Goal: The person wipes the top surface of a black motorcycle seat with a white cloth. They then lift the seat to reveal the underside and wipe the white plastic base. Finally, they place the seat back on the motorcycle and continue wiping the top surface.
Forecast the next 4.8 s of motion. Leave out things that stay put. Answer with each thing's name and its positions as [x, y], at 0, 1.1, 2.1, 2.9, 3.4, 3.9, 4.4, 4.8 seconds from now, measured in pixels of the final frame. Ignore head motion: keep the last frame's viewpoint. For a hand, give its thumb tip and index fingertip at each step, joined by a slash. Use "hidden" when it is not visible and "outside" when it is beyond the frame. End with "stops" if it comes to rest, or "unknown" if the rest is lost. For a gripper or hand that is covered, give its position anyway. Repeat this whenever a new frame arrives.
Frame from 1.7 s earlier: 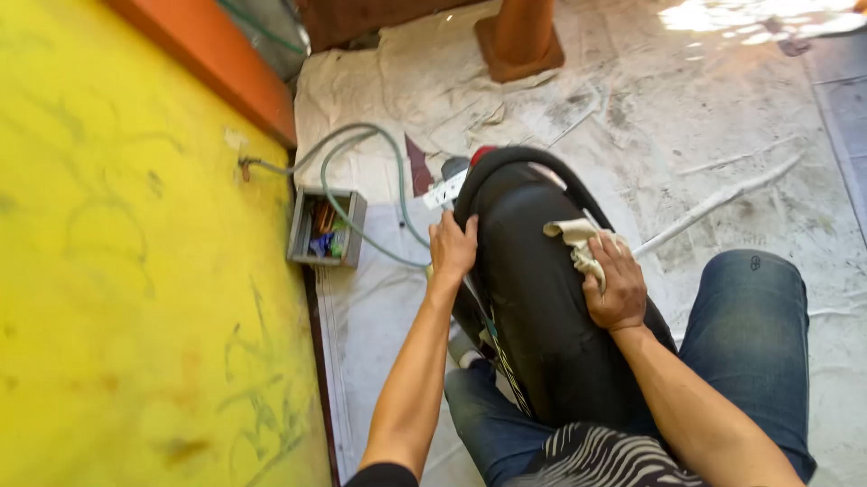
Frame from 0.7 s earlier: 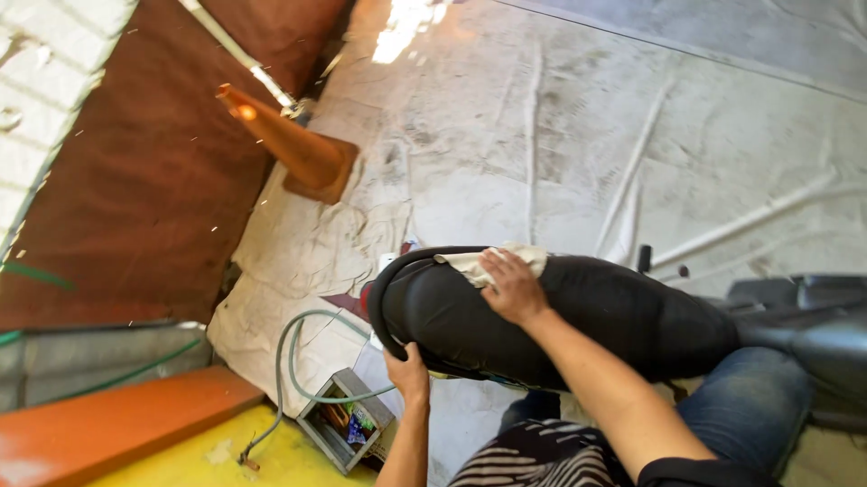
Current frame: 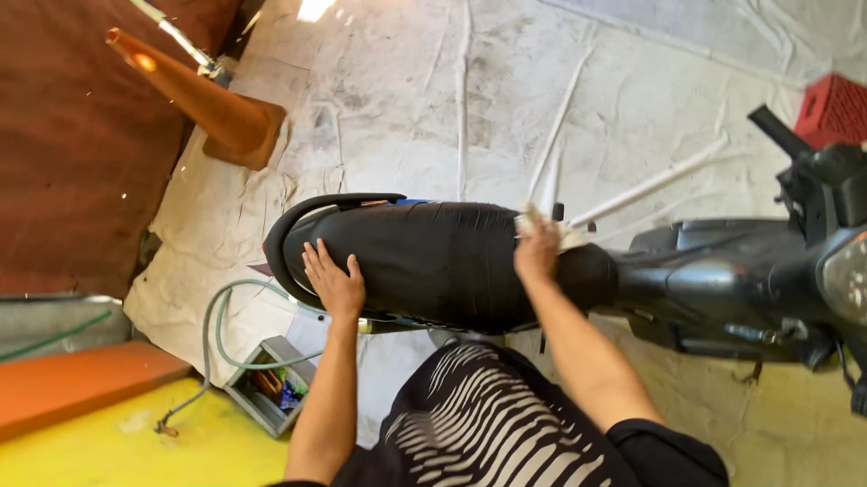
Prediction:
white cloth: [546, 231] [460, 217] [409, 223] [419, 228] [494, 255] [379, 270] [517, 244] [378, 270]
left hand: [355, 258]/[318, 239] [349, 261]/[345, 259] [340, 259]/[337, 245] [341, 264]/[331, 245] [334, 264]/[329, 249] [342, 265]/[332, 247] stops
right hand: [521, 226]/[533, 207] [433, 228]/[440, 210] [385, 235]/[384, 219] [393, 238]/[393, 220] [490, 275]/[485, 246] [367, 307]/[360, 287] [492, 241]/[495, 231] [375, 294]/[361, 270]

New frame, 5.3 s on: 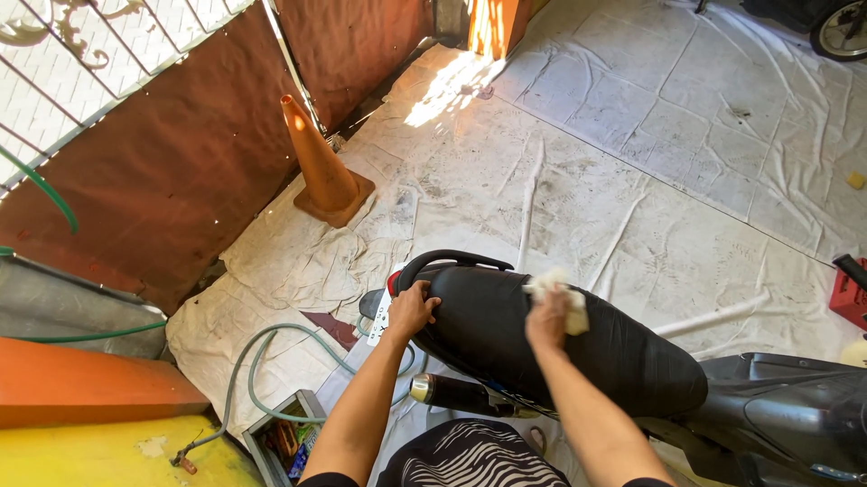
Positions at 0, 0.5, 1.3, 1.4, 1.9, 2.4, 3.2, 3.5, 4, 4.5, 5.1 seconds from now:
white cloth: [559, 300] [523, 327] [552, 317] [561, 303] [528, 302] [455, 270] [641, 324] [681, 360] [590, 314] [545, 330] [468, 316]
left hand: [438, 302]/[427, 286] [437, 297]/[428, 287] [441, 299]/[431, 284] [441, 300]/[430, 283] [438, 292]/[429, 281] [431, 296]/[424, 286] [420, 299]/[411, 286] [421, 301]/[409, 287] [433, 296]/[420, 284] [434, 294]/[426, 285] [424, 298]/[425, 284]
right hand: [540, 298]/[545, 287] [516, 349]/[520, 325] [539, 330]/[542, 314] [541, 304]/[546, 290] [522, 320]/[515, 297] [428, 288]/[427, 275] [635, 318]/[641, 322] [687, 359]/[685, 362] [571, 317]/[574, 299] [545, 351]/[541, 335] [471, 342]/[453, 322]

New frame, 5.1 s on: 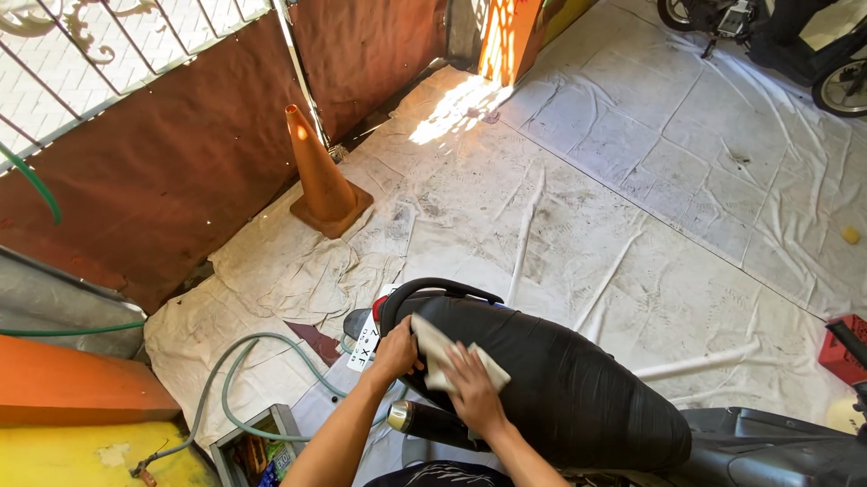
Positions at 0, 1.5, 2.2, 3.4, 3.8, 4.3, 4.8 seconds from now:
white cloth: [454, 357] [449, 347] [455, 330] [565, 352] [454, 322] [479, 419] [456, 371]
right hand: [454, 385]/[438, 362] [441, 373]/[433, 353] [440, 345]/[434, 329] [551, 345]/[557, 331] [442, 328]/[432, 306] [488, 439]/[475, 424] [434, 384]/[426, 374]

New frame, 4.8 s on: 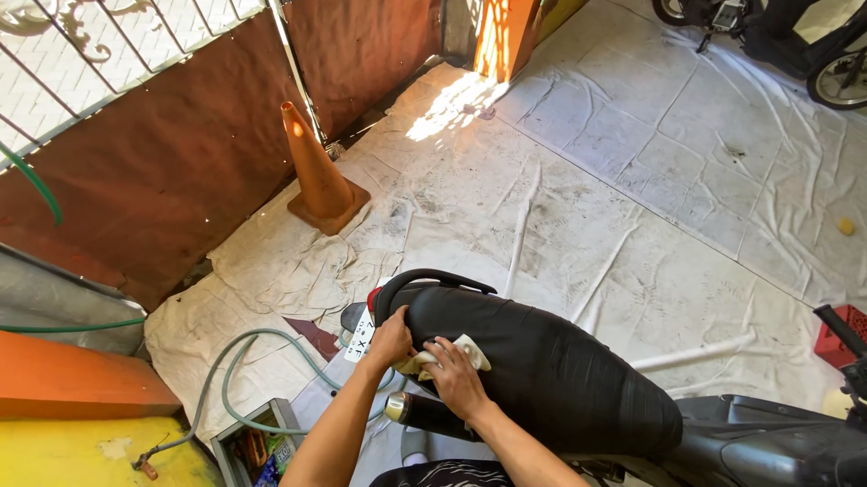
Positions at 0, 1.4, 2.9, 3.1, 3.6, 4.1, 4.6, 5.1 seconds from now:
white cloth: [451, 357] [538, 335] [464, 321] [475, 363] [500, 325] [480, 331] [509, 352] [489, 337]
right hand: [430, 370]/[422, 361] [536, 336]/[543, 324] [465, 323]/[467, 293] [477, 370]/[467, 341] [487, 320]/[488, 297] [486, 339]/[482, 311] [524, 365]/[521, 344] [480, 348]/[479, 322]

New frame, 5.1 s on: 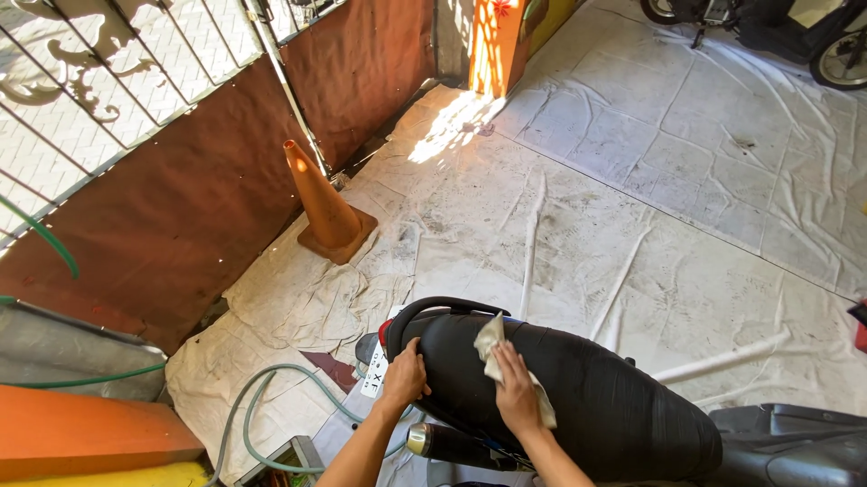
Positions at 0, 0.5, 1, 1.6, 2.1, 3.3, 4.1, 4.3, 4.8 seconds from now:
white cloth: [505, 363] [530, 349] [532, 380] [475, 383] [527, 339] [444, 329] [449, 337] [494, 332] [596, 365]
right hand: [497, 374]/[494, 347] [527, 340]/[524, 326] [548, 383]/[536, 360] [482, 406]/[459, 381] [521, 330]/[523, 319] [456, 335]/[443, 316] [453, 332]/[444, 332] [488, 314]/[487, 311] [598, 352]/[599, 350]

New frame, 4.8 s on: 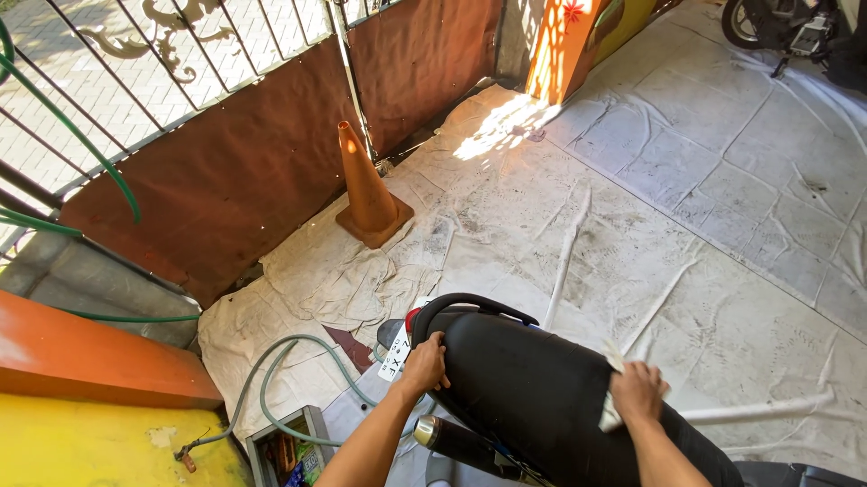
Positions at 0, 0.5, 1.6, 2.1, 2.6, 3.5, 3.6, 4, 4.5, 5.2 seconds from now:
white cloth: [616, 387] [591, 366] [525, 376] [578, 407] [467, 384] [489, 437] [445, 417] [509, 463] [629, 453] [622, 424]
right hand: [621, 374]/[622, 373] [581, 357]/[585, 344] [517, 383]/[512, 363] [586, 415]/[587, 397] [442, 368]/[439, 351] [444, 408]/[436, 398] [440, 403]/[432, 394] [506, 464]/[504, 460] [648, 443]/[641, 444] [612, 419]/[611, 393]

